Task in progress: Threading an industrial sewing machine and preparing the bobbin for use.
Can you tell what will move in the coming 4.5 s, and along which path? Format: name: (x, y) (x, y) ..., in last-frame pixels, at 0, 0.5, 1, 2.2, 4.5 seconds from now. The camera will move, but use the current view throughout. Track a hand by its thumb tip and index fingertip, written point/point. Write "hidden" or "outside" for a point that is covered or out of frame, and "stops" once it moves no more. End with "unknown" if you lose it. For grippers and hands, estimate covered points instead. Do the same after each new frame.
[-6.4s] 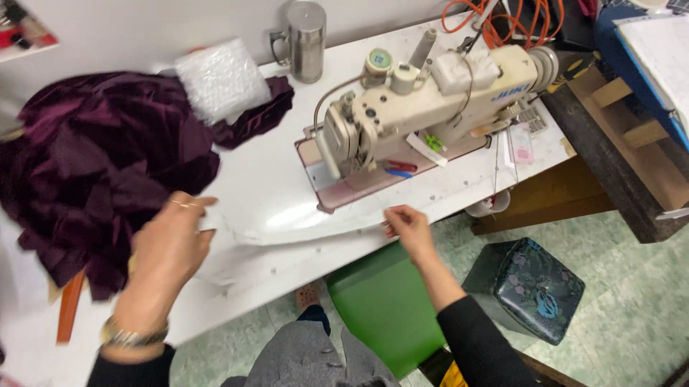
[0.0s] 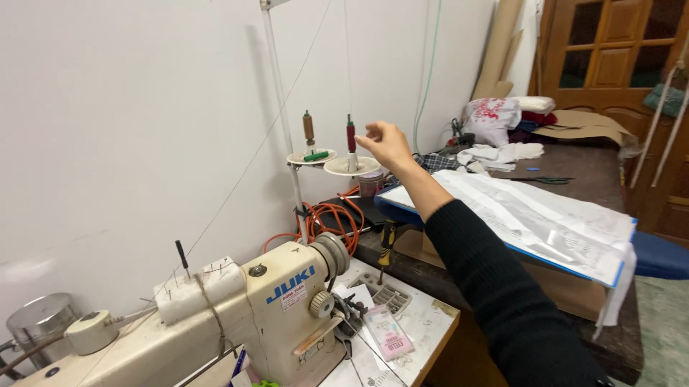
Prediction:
dark red thread spool with green core: (351, 137) (347, 79) (313, 166) (306, 140) (203, 240)
right hand: (355, 141)/(365, 129) (336, 81)/(338, 82) (286, 167)/(282, 171) (312, 139)/(307, 144) (211, 239)/(210, 239)

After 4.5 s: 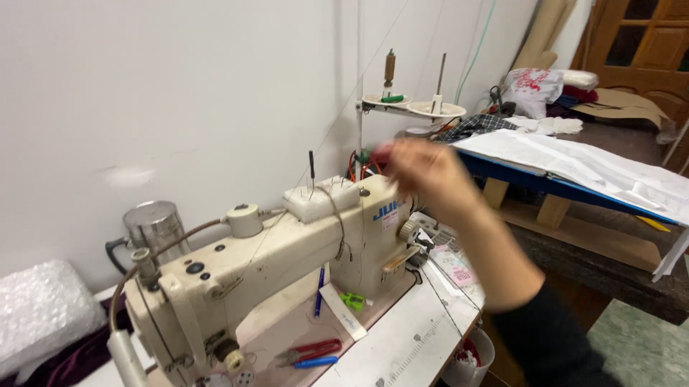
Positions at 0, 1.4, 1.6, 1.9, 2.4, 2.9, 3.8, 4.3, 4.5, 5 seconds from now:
dark red thread spool with green core: (378, 155) outside outside hidden hidden hidden outside outside outside outside
left hand: (336, 383)/(329, 380) outside outside outside outside outside outside outside outside outside
right hand: (391, 153)/(379, 155) outside outside outside outside outside/(306, 381) outside outside outside outside

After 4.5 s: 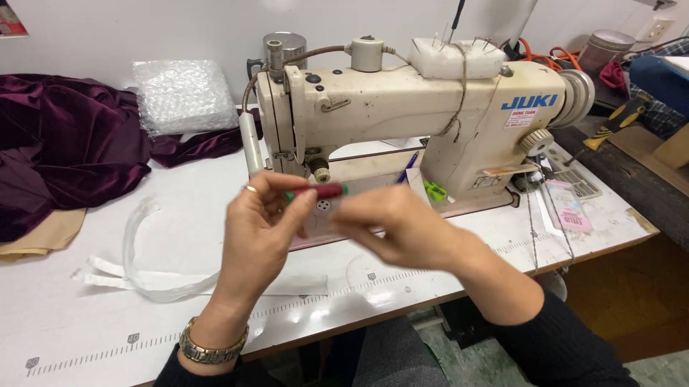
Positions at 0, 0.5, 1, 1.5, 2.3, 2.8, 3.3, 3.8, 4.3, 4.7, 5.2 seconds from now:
dark red thread spool with green core: (319, 192) (338, 218) (353, 201) (348, 179) (339, 188) (325, 202) (357, 227) (337, 195) (331, 194) (328, 210) (356, 225)
left hand: (313, 201)/(310, 187) (335, 216)/(332, 203) (336, 207)/(336, 191) (326, 192)/(327, 178) (327, 201)/(321, 192) (331, 207)/(322, 200) (344, 225)/(338, 215) (325, 210)/(319, 198) (324, 204)/(320, 197) (336, 215)/(327, 210) (348, 222)/(341, 219)
right hand: (346, 222)/(331, 219) (350, 188)/(346, 196) (351, 182)/(351, 181) (346, 190)/(349, 194) (359, 207)/(363, 216) (348, 217)/(348, 215) (354, 176)/(360, 181) (352, 212)/(356, 220) (349, 230)/(348, 228) (354, 217)/(358, 219) (360, 200)/(358, 202)

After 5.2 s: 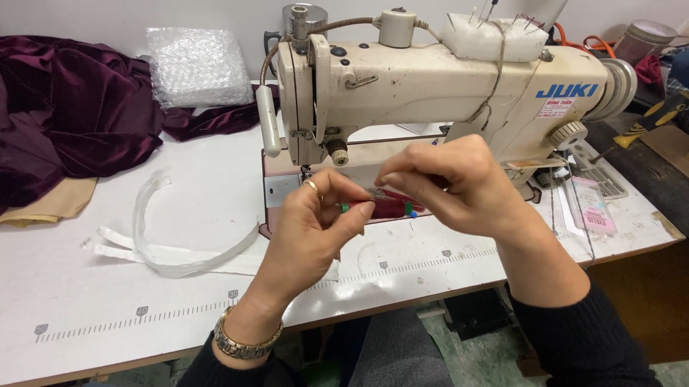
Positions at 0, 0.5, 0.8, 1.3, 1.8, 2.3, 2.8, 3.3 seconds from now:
dark red thread spool with green core: (377, 209) (376, 212) (348, 197) (378, 218) (361, 182) (351, 183) (372, 217) (363, 192)
left hand: (369, 205)/(361, 202) (363, 206)/(356, 203) (350, 196)/(340, 192) (363, 211)/(360, 199) (342, 190)/(343, 182) (345, 192)/(341, 181) (357, 212)/(354, 201) (343, 200)/(341, 192)
right hand: (385, 182)/(382, 185) (380, 172)/(377, 178) (371, 203)/(376, 209) (386, 166)/(381, 175) (382, 195)/(377, 200) (371, 214)/(365, 220) (384, 177)/(377, 187) (375, 198)/(371, 203)

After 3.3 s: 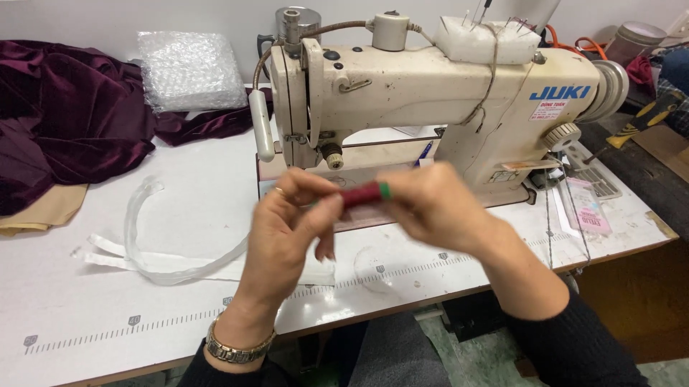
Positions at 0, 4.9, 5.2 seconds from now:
dark red thread spool with green core: (358, 196) (362, 174) (358, 177)
right hand: (371, 202)/(367, 207) (349, 190)/(353, 176) (336, 197)/(345, 185)

